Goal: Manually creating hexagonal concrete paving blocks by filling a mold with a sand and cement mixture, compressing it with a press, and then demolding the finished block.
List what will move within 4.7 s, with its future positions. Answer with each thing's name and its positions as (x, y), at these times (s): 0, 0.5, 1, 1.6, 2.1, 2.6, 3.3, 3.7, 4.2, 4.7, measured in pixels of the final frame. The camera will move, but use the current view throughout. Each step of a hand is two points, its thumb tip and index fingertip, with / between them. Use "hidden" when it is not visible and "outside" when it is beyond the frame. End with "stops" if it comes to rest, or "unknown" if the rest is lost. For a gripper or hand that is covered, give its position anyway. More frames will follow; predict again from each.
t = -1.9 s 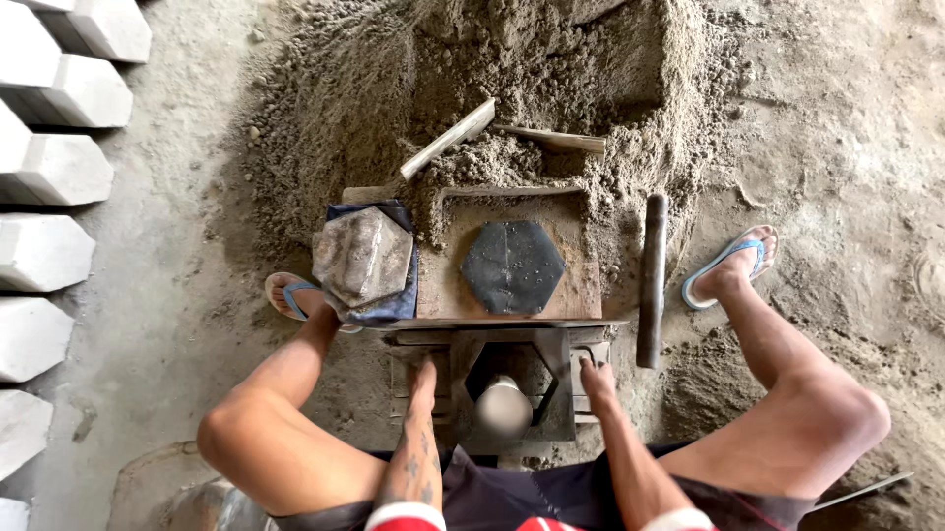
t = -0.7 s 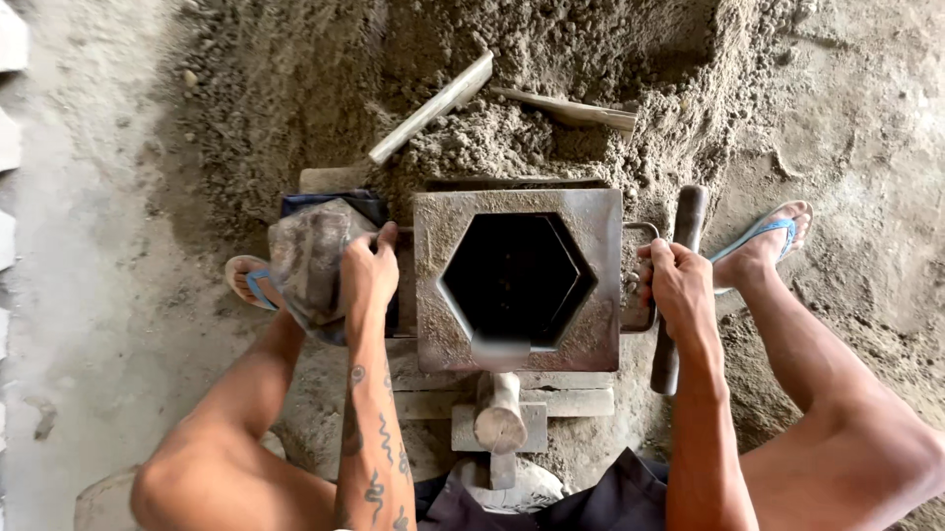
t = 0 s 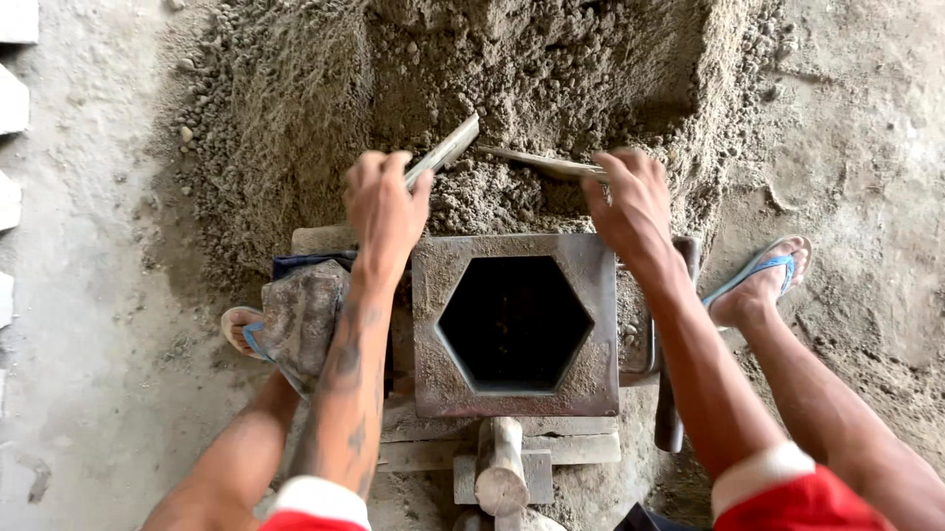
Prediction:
pale wooden paddle: (428, 165) (444, 98) (461, 30) (455, 118) (465, 168) (471, 217) (444, 258) (447, 262) (457, 257) (476, 274)
brownish wooden paddle: (554, 165) (575, 115) (593, 72) (572, 104) (617, 159) (563, 212) (548, 243) (545, 238) (538, 225) (543, 227)
left hand: (417, 174)/(407, 171) outside (452, 52)/(448, 43) (464, 140)/(445, 106) (462, 238)/(448, 194) (478, 273)/(463, 258) (445, 331)/(439, 313) (446, 332)/(438, 309) (450, 334)/(441, 311) (470, 361)/(466, 330)
right hand: (594, 181)/(598, 160) outside (577, 85)/(586, 63) (554, 120)/(559, 104) (587, 233)/(597, 207) (587, 282)/(576, 273) (519, 385)/(550, 296) (525, 358)/(541, 269) (547, 325)/(545, 253) (585, 290)/(569, 275)

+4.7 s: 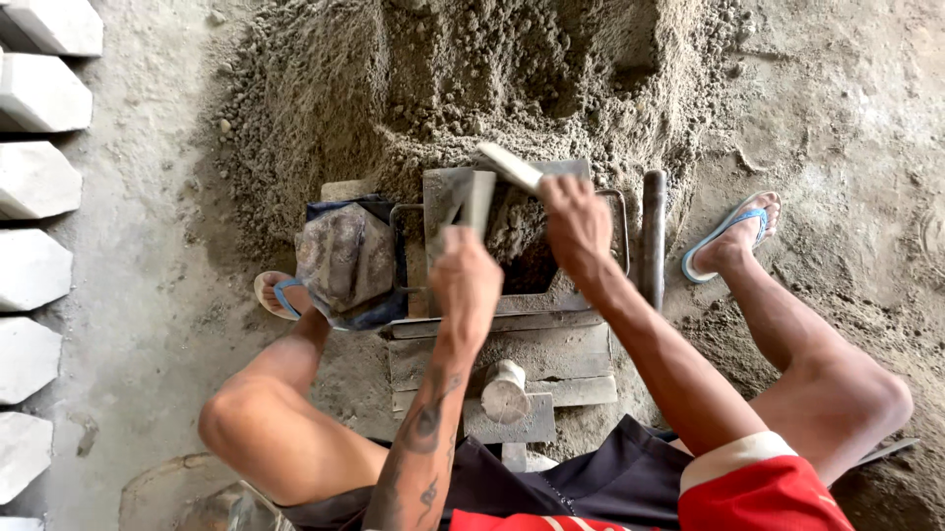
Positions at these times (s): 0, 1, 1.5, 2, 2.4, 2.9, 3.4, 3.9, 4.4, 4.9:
pale wooden paddle: (475, 221) (432, 218) (431, 223) (445, 165) (418, 246) (480, 207) (436, 208) (434, 230) (433, 220) (429, 241)
brownish wooden paddle: (532, 178) (505, 136) (497, 149) (559, 172) (513, 202) (544, 224) (580, 224) (591, 148) (566, 142) (513, 203)
left hand: (469, 254)/(465, 234) (438, 244)/(434, 235) (436, 245)/(429, 236) (457, 184)/(444, 177) (434, 261)/(419, 242) (487, 229)/(475, 209) (448, 233)/(440, 211) (446, 255)/(435, 241) (447, 246)/(436, 227) (439, 255)/(431, 241)
right hand: (564, 205)/(550, 195) (528, 139)/(515, 154) (535, 156)/(514, 147) (573, 210)/(569, 192) (544, 217)/(522, 204) (575, 262)/(564, 244) (612, 219)/(599, 196) (587, 138)/(566, 134) (596, 149)/(585, 141) (547, 215)/(525, 200)

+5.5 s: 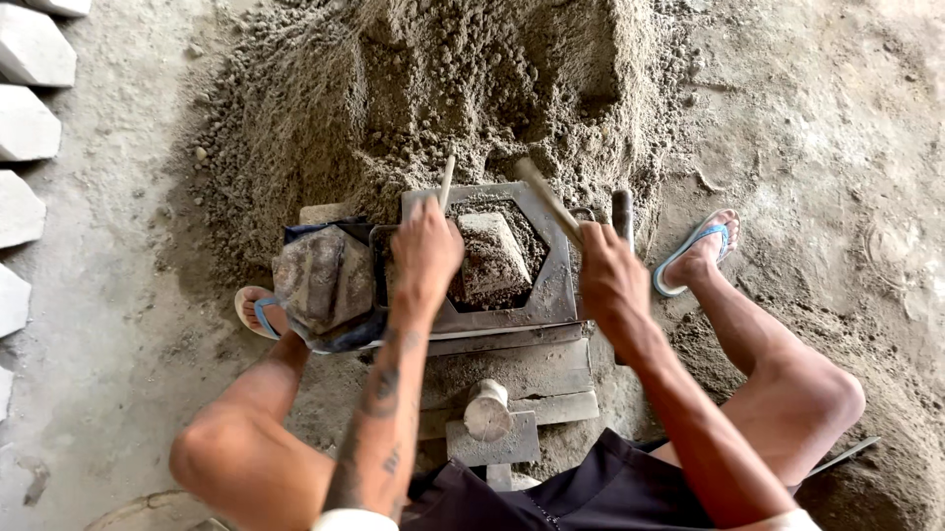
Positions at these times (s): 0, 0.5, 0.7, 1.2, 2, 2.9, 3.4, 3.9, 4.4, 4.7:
pale wooden paddle: (443, 204) (402, 249) (416, 267) (416, 258) (408, 264) (465, 229) (469, 233) (457, 235) (420, 252) (408, 165)
brownish wooden paddle: (561, 215) (595, 190) (598, 166) (514, 170) (487, 218) (512, 282) (528, 217) (513, 248) (619, 157) (610, 121)
left hand: (442, 223)/(438, 206) (412, 246)/(404, 224) (414, 262)/(408, 252) (417, 262)/(412, 250) (418, 278)/(405, 252) (478, 223)/(502, 220) (459, 256)/(455, 239) (469, 247)/(451, 233) (431, 244)/(412, 227) (406, 169)/(404, 154)
right hand: (583, 255)/(573, 256) (631, 196)/(604, 176) (608, 150)/(589, 141) (529, 160)/(509, 157) (524, 227)/(500, 215) (535, 277)/(541, 276) (559, 234)/(544, 223) (540, 293)/(533, 264) (617, 186)/(613, 192) (616, 148)/(605, 143)

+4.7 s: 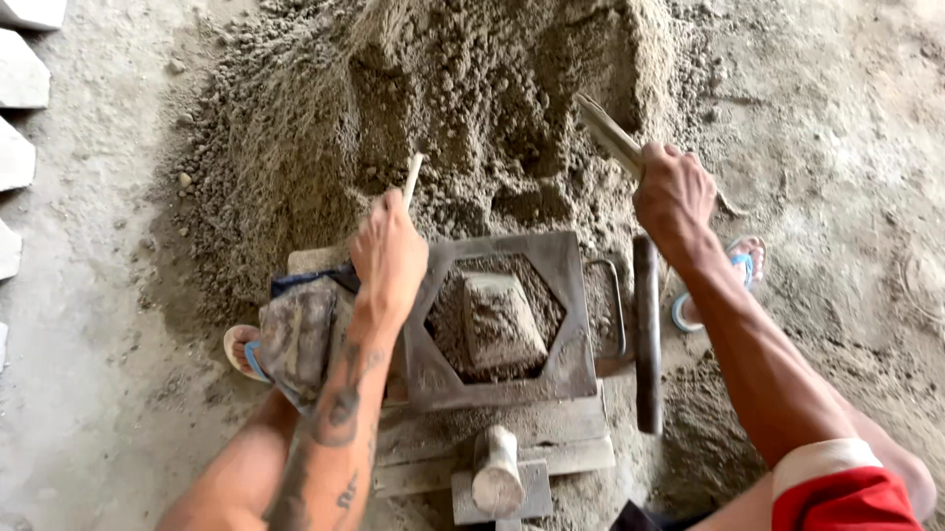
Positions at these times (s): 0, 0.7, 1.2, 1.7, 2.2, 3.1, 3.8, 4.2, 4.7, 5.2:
pale wooden paddle: (403, 207) (411, 172) stops
brownish wooden paddle: (628, 150) (524, 147) (534, 153) stops
hexagonal press lid with wooden handle: hidden hidden outside outside outside (385, 393) (507, 327) (508, 315) (501, 305) (494, 308)
thick metal rod: (648, 333) (648, 333) (648, 333) (648, 333) (648, 333) (648, 333) (648, 333) (648, 333) (678, 340) (597, 319)
left hand: (400, 221)/(398, 201) (435, 156)/(434, 142) (499, 275)/(484, 217) (315, 501)/(294, 413) outside (374, 456)/(349, 419) (500, 321)/(509, 300) (509, 327)/(514, 302) (528, 332)/(509, 298) (497, 350)/(475, 273)
right hand: (636, 187)/(623, 181) (537, 157)/(536, 138) (677, 259)/(586, 233) (359, 430)/(335, 411) outside (365, 410)/(378, 401) (542, 286)/(550, 316) (579, 290)/(574, 296) (657, 384)/(659, 398) (623, 437)/(571, 479)

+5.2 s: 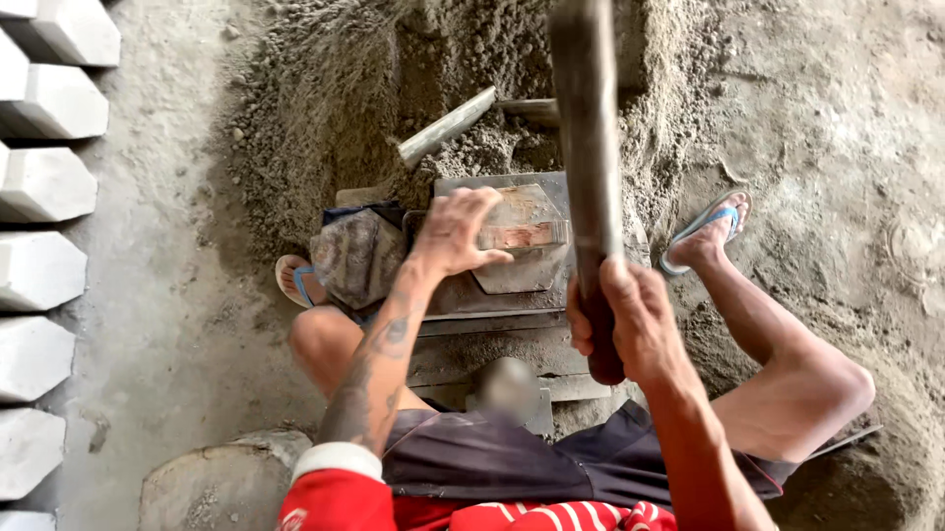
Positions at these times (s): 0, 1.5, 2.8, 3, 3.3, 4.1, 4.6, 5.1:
hexagonal press lid with wooden handle: (512, 237) (510, 250) (513, 244) (514, 241) (512, 236) (509, 242) (431, 223) (198, 486)
thick metal rod: (591, 184) (554, 293) (534, 284) (536, 280) (592, 275) (593, 265) stops
left hand: (513, 266)/(498, 204) (492, 285)/(482, 205) (497, 284)/(477, 190) (498, 281)/(481, 190) (534, 265)/(516, 196) (517, 260)/(508, 220) (431, 259)/(420, 219) (211, 497)/(173, 495)
right hand: (603, 260)/(567, 304) (557, 297)/(553, 344) (532, 279)/(529, 324) (538, 289)/(538, 328) (600, 273)/(583, 318) (560, 256)/(565, 231) (467, 251)/(455, 205) (218, 509)/(176, 477)

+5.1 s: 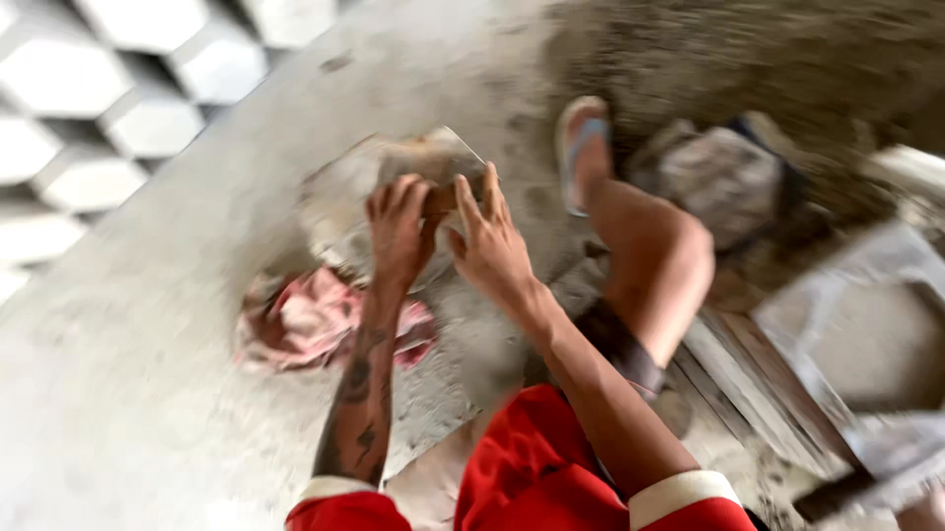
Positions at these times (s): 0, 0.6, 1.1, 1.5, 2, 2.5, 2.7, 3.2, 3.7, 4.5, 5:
hexagonal press lid with wooden handle: (431, 196) (396, 234) stops
thin rectangular metal scraper plate: outside outside outside outside outside outside outside (914, 338) (790, 294) (944, 367) (940, 357)
left hand: (440, 218)/(434, 188) (432, 209)/(431, 181) outside outside outside outside outside/(927, 310) (936, 252)/(915, 250) (931, 188)/(940, 198) outside outside
right hand: (451, 237)/(459, 181) (447, 210)/(451, 194) outside outside outside outside outside (943, 373)/(937, 359) (798, 314)/(789, 329) (943, 397)/(914, 409) (920, 364)/(889, 380)

